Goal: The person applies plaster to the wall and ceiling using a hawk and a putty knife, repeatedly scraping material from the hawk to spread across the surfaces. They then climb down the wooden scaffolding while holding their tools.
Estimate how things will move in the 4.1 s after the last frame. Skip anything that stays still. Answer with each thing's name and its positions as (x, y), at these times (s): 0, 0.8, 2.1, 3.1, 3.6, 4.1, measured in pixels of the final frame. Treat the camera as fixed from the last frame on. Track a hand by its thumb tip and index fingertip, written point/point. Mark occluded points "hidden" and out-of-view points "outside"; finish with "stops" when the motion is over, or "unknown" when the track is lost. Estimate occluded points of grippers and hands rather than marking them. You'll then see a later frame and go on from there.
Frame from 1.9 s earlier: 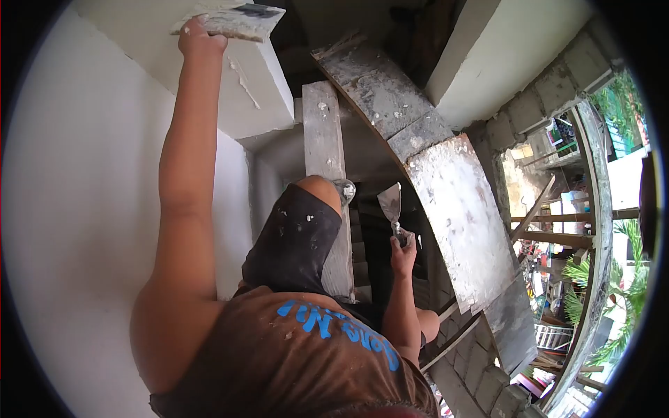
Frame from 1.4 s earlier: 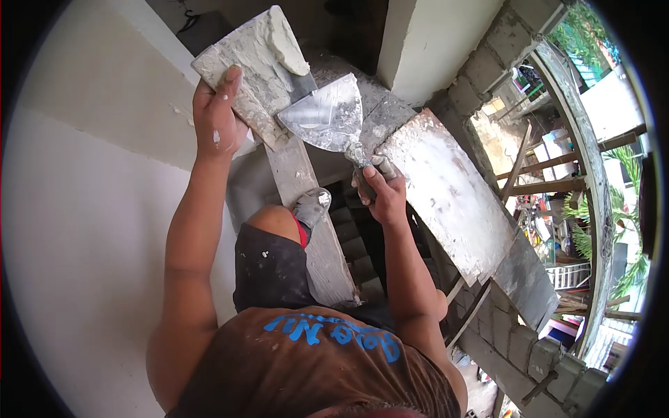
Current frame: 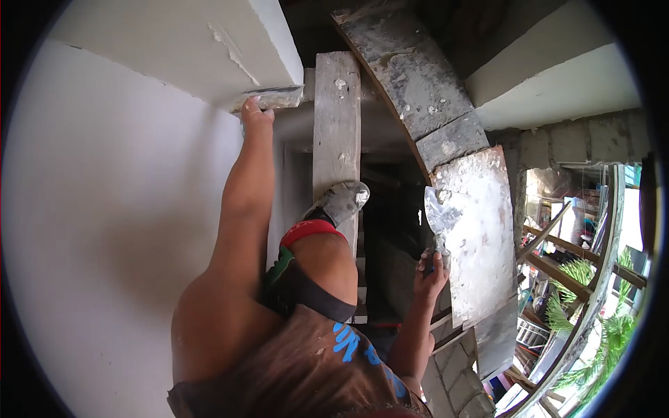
rectangular plastering trowel: (268, 99) outside (379, 152) (247, 89) (203, 17) outside
wide putty knife with blue handle: (438, 222) (450, 259) (444, 169) (412, 221) (412, 235) (409, 236)
left hand: (257, 96)/(251, 93) outside/(175, 1) (338, 101)/(377, 82) (237, 84)/(233, 79) (183, 7)/(189, 4) unknown
right hand: (439, 253)/(436, 246) (449, 273)/(445, 266) (452, 227)/(466, 217) (412, 250)/(419, 243) (408, 264)/(414, 259) (405, 264)/(412, 259)

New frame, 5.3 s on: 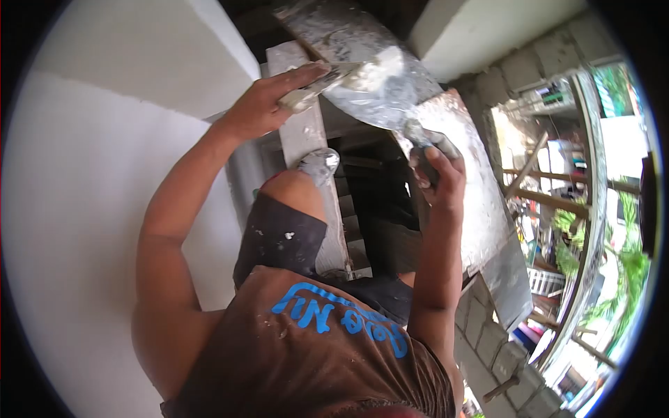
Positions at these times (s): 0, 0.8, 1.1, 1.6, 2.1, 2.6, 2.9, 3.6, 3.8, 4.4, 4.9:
rectangular plastering trowel: (319, 86) (201, 101) (186, 79) (119, 88) (199, 35) (132, 11) (180, 48) (267, 110) (184, 136) (84, 253) (104, 206)
wide putty knife with blue handle: (382, 102) (404, 160) (404, 157) (412, 166) (403, 156) (413, 163) (395, 156) (321, 96) (397, 113) (465, 182) (448, 199)
left hand: (296, 102)/(323, 69) (193, 99)/(193, 98) (184, 72)/(172, 71) (131, 88)/(118, 87) (211, 48)/(187, 29) (141, 17)/outside (187, 58)/(195, 30) (240, 99)/(258, 87) (142, 135)/(161, 110) (328, 159)/(325, 157) (88, 199)/(95, 189)
right hand: (434, 148)/(420, 133) (416, 188)/(412, 189) (416, 184)/(410, 184) (421, 197)/(415, 197) (414, 185)/(411, 181) (422, 197)/(418, 192) (408, 188)/(404, 181) (366, 135)/(358, 116) (413, 149)/(414, 128) (457, 194)/(458, 193) (465, 212)/(464, 212)

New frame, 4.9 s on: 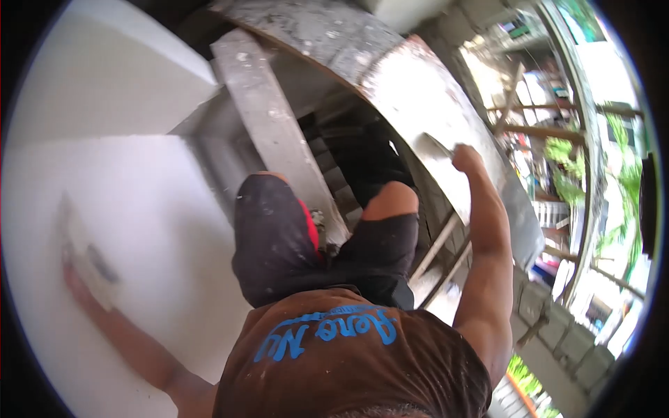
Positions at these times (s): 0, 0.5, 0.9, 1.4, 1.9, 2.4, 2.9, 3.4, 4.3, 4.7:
rectangular plastering trowel: (89, 256) (98, 235) (86, 231) (86, 223) (119, 177) (194, 124) (188, 111) (155, 98) (49, 120) hidden
wide putty knife with blue handle: (436, 148) (423, 129) (320, 38) (76, 180) (118, 15) (178, 19) (163, 2) outside (125, 10) (97, 67)
left hand: (72, 255)/(75, 242) (73, 241)/(81, 222) (65, 230)/(73, 214) (65, 222)/(72, 200) (106, 197)/(108, 178) (188, 127)/(188, 128) (185, 111)/(180, 113) (147, 94)/(146, 94) (35, 135)/(43, 123) unknown
right hand: (457, 158)/(456, 159) (431, 141)/(434, 140) (354, 60)/(357, 59) (89, 164)/(88, 149) (140, 34)/(150, 30) (175, 47)/(206, 26) (167, 29)/(189, 27) (191, 9)/(192, 19) (146, 29)/(168, 29) (121, 74)/(145, 46)

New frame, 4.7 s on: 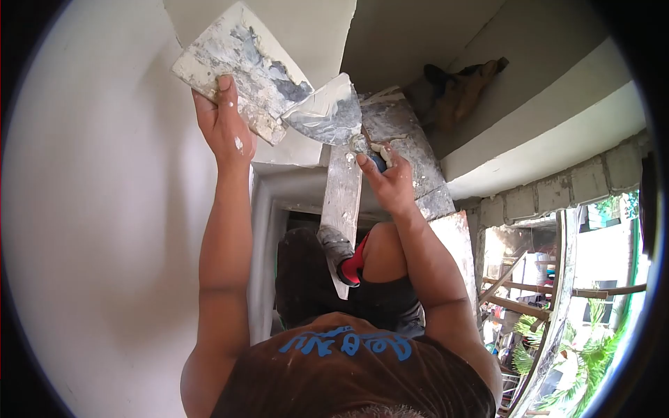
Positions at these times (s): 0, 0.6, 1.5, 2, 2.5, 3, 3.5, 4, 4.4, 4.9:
rectangular plastering trowel: (243, 73) (301, 152) (268, 172) (281, 177) (275, 166) (254, 133) (263, 178) (257, 158) (243, 134) (238, 142)
wide putty knife with blue handle: (334, 119) (377, 111) (369, 128) (407, 140) (390, 134) (364, 123) (391, 127) (394, 127) (371, 124) (377, 121)
left hand: (224, 78)/(213, 61) (278, 138)/(281, 127) (255, 169)/(251, 166) (273, 174)/(270, 176) (273, 164)/(267, 160) (251, 126)/(243, 123) (259, 174)/(255, 174) (255, 152)/(248, 149) (244, 126)/(234, 122) (244, 144)/(224, 133)
right hand: (360, 158)/(371, 148) (381, 154)/(396, 139) (379, 165)/(388, 152) (402, 181)/(415, 168) (388, 174)/(398, 159) (372, 163)/(380, 148) (394, 168)/(401, 157) (396, 168)/(403, 156) (381, 165)/(385, 154) (382, 164)/(387, 156)

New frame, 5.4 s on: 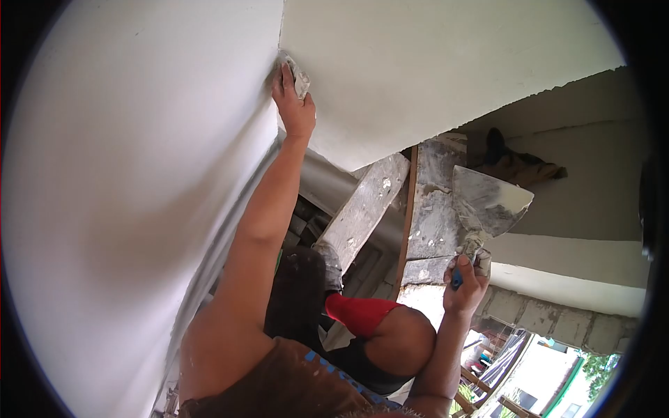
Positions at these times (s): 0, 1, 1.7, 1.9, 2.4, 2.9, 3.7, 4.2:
rectangular plastering trowel: (297, 77) (283, 113) (277, 130) (280, 123) (316, 168) (287, 133) (308, 169) (329, 155)
wide putty knife with blue handle: (486, 209) (489, 212) (488, 208) (495, 218) (498, 209) (504, 223) (506, 220) (493, 207)
left hand: (300, 95)/(286, 66) (288, 121)/(277, 99) (281, 136)/(273, 116) (286, 129)/(275, 109) (318, 173)/(312, 156) (295, 137)/(281, 121) (311, 169)/(309, 167) (336, 151)/(328, 146)
right hand: (465, 255)/(473, 248) (467, 259)/(473, 247) (464, 259)/(473, 245) (469, 265)/(477, 254) (469, 262)/(477, 245) (475, 270)/(483, 257) (476, 272)/(477, 257) (472, 261)/(474, 244)

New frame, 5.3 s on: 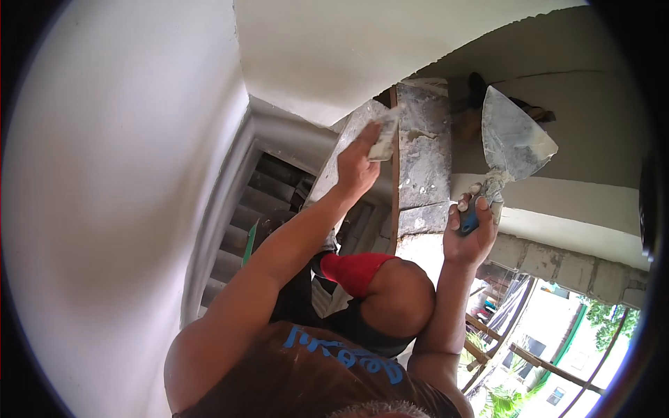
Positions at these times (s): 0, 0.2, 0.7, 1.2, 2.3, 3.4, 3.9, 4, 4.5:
rectangular plastering trowel: (384, 135) (303, 88) (400, 104) (316, 60) (320, 119) (355, 19) (317, 36) (354, 110) (349, 164)
wide putty knife with blue handle: (510, 144) (511, 149) (511, 146) (422, 145) (448, 136) (464, 129) (415, 136) (433, 130) (440, 148)
left hand: (379, 143)/(381, 120) (312, 98)/(293, 75) (380, 121)/(380, 90) (280, 47)/(283, 22) (270, 96)/(299, 60) (363, 34)/(400, 18) (284, 28)/outside (336, 108)/(343, 57) (308, 104)/(344, 80)
right hand: (482, 202)/(488, 186) (487, 204)/(491, 189) (484, 200)/(488, 188) (444, 207)/(438, 200) (460, 205)/(481, 189) (458, 192)/(475, 176) (439, 210)/(426, 204) (451, 214)/(434, 207) (457, 215)/(484, 198)

